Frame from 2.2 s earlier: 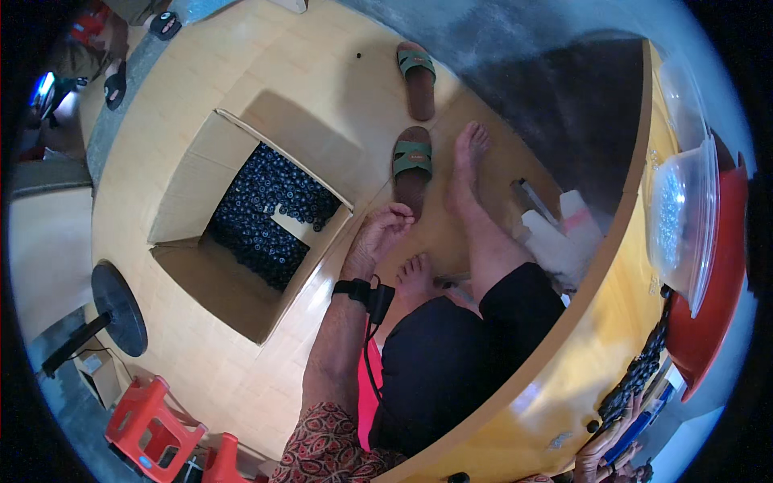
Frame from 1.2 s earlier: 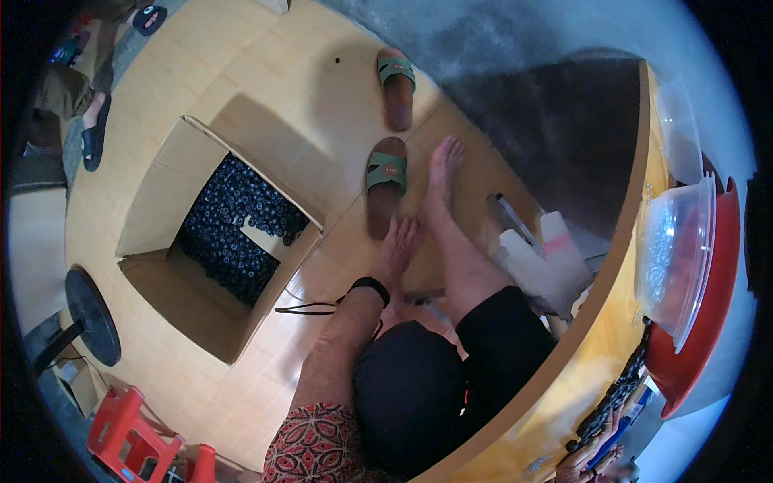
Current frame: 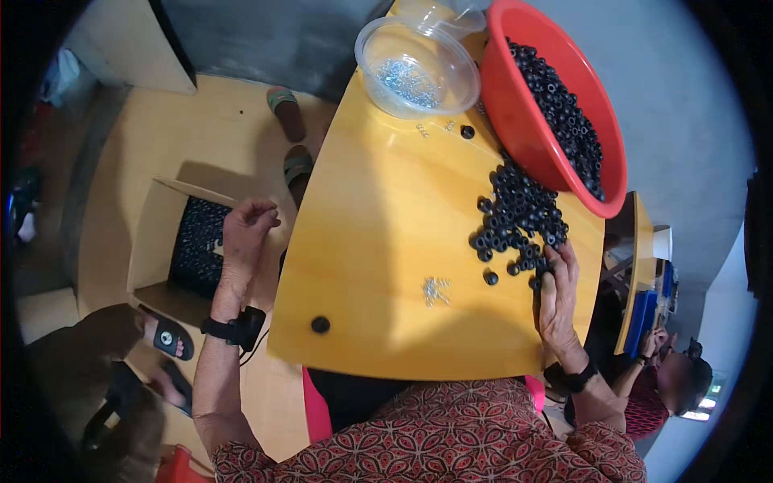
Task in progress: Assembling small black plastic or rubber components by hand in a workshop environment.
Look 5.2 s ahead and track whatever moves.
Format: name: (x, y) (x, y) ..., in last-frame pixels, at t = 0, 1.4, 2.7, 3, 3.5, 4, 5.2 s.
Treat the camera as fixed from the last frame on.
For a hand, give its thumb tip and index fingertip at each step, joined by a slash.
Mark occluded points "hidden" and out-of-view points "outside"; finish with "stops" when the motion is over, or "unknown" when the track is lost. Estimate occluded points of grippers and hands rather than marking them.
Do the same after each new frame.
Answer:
black round plastic cap: (320, 324) hidden (409, 345) (410, 338) (425, 335) (465, 360) (475, 371)
tiny metal spring: hidden hidden hidden hidden (469, 291) (478, 358) hidden
left hand: (273, 213)/(274, 209) (352, 330)/(351, 293) (397, 336)/(399, 311) (397, 328)/(399, 305) (417, 328)/(414, 305) (455, 355)/(457, 327) (460, 364)/(463, 341)
right hand: (548, 274)/(549, 247) (505, 320)/(508, 305) (516, 243)/(514, 223) (458, 279)/(457, 265) (481, 293)/(486, 290) (493, 359)/(498, 357) (478, 374)/(488, 371)

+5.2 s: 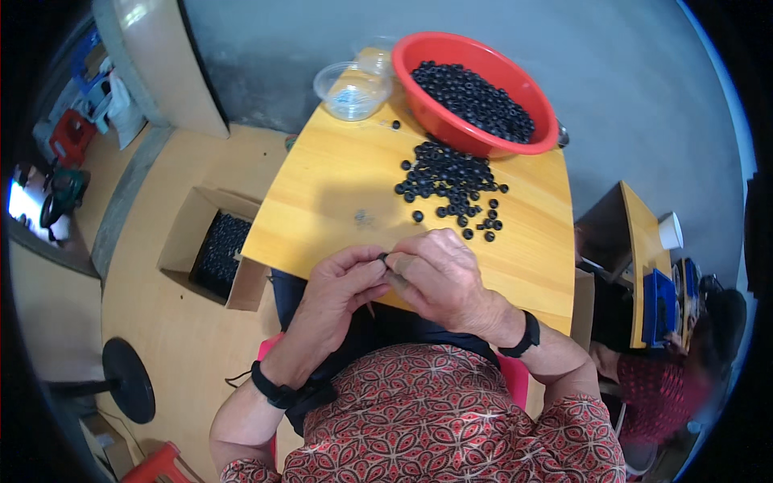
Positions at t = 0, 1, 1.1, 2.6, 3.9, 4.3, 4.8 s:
black round plastic cap: (383, 258) (397, 251) (402, 250) (433, 259) (436, 267) stops
small black plastic insert: hidden (471, 217) (466, 222) (446, 257) stops
left hand: (378, 263)/(385, 252) (393, 256)/(396, 246) (396, 254)/(398, 243) (435, 269)/(436, 250) (437, 277)/(439, 260) (433, 271)/(437, 259) (433, 266)/(436, 254)
right hand: (400, 280)/(399, 264) (473, 228)/(481, 222) (471, 235)/(482, 229) (460, 264)/(458, 256) (445, 285)/(449, 260) (442, 284)/(446, 254) (445, 281)/(451, 258)

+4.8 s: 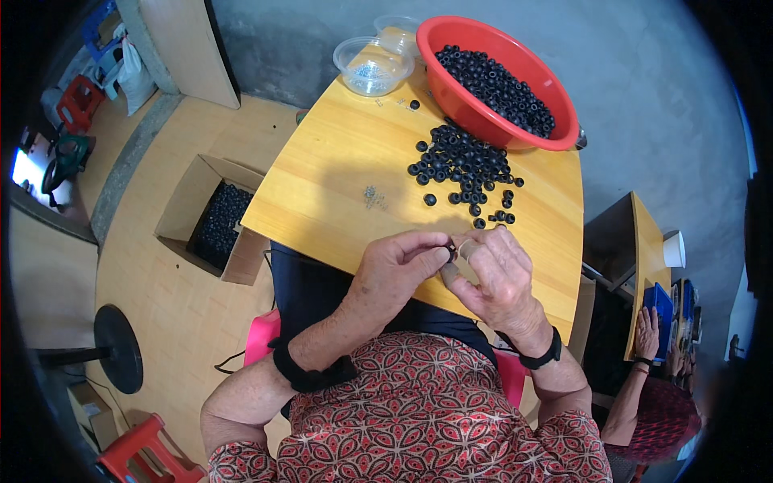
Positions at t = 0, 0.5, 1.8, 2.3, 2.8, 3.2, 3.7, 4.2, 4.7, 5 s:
black round plastic cap: hidden hidden hidden hidden (431, 206) (425, 250) (428, 263) (368, 226) (339, 207) (343, 210)
left hand: (443, 253)/(447, 241) (444, 263)/(447, 260) (445, 255)/(451, 247) (222, 153)/(202, 129) (401, 219)/(404, 210) (422, 256)/(424, 244) (422, 260)/(421, 249) (367, 232)/(366, 217) (337, 211)/(336, 198) (342, 215)/(341, 202)
right hand: (454, 270)/(463, 247) (448, 274)/(459, 257) (442, 268)/(452, 254) (500, 216)/(499, 195) (439, 220)/(438, 207) (439, 266)/(432, 238) (441, 277)/(442, 261) (478, 222)/(477, 217) (424, 121)/(428, 120) (394, 98)/(393, 97)

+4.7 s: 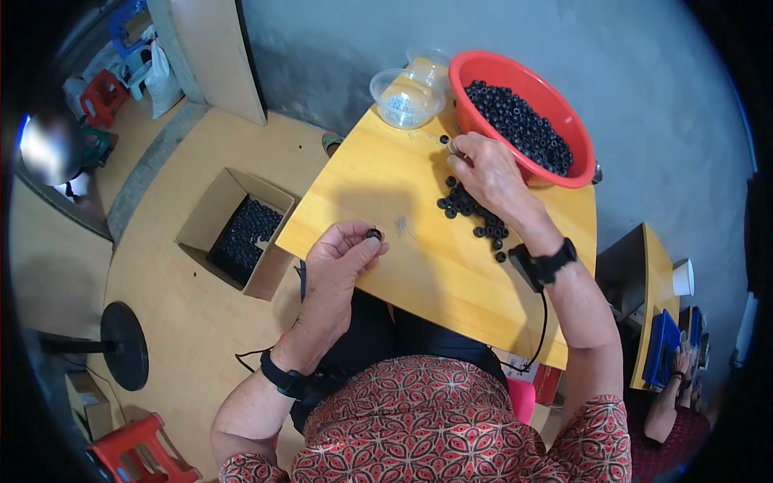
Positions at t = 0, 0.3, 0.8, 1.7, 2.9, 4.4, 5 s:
black round plastic cap: (373, 235) (376, 238) (377, 239) (401, 249) (406, 261) (443, 281) (444, 286)
left hand: (371, 240)/(370, 227) (375, 243)/(374, 231) (377, 244)/(375, 233) (400, 257)/(399, 241) (403, 269)/(405, 253) (439, 289)/(444, 271) (444, 295)/(448, 278)
right hand: (455, 158)/(458, 156) (425, 131)/(423, 130) (420, 132)/(422, 130) (423, 256)/(421, 247) (525, 254)/(525, 245) (459, 292)/(463, 284) (457, 296)/(463, 286)

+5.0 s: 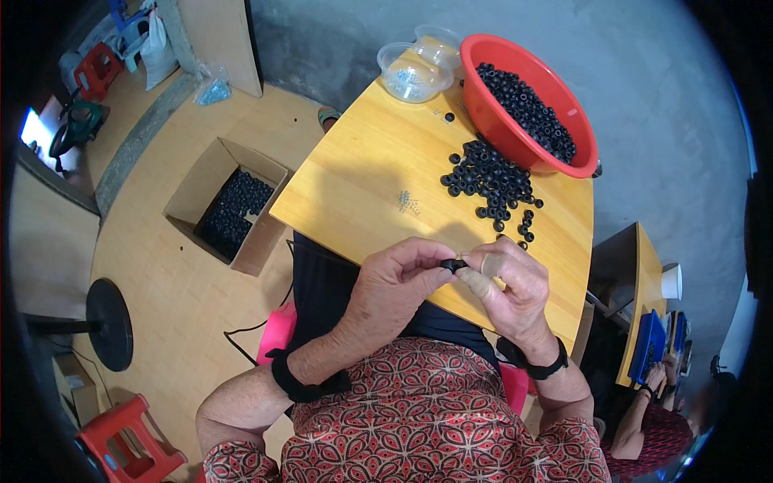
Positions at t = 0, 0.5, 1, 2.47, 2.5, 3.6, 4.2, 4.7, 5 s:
left hand: (448, 274)/(452, 256) (445, 271)/(451, 258) (444, 273)/(450, 261) (442, 267)/(447, 255) (441, 265)/(446, 253) (437, 280)/(440, 274) (438, 271)/(440, 263) (238, 158)/(221, 134) (346, 195)/(347, 176)
right hand: (462, 276)/(468, 265) (454, 287)/(463, 260) (455, 288)/(459, 261) (455, 280)/(466, 261) (456, 278)/(467, 260) (454, 293)/(458, 270) (439, 283)/(458, 279) (486, 246)/(491, 232) (517, 244)/(519, 233)

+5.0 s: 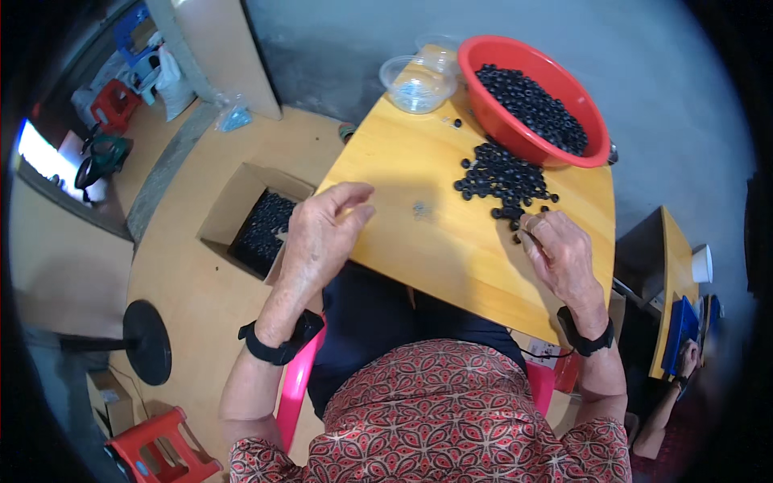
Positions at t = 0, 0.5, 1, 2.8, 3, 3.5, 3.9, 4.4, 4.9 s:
black round plastic cap: (517, 239) (517, 239) (487, 274) (433, 255) (432, 253) (426, 248) (425, 249) (438, 255) (443, 259)
left hand: (363, 209)/(363, 191) (493, 277)/(500, 268) (473, 271)/(476, 258) (425, 251)/(431, 250) (423, 250)/(428, 247) (417, 245)/(422, 241) (417, 246)/(422, 241) (434, 259)/(437, 246) (441, 265)/(445, 251)
right hand: (531, 241)/(532, 230) (536, 249)/(541, 241) (492, 286)/(497, 271) (481, 167)/(476, 160) (485, 171)/(485, 166) (494, 241)/(494, 231) (486, 231)/(487, 225) (464, 259)/(463, 253) (465, 262)/(461, 256)

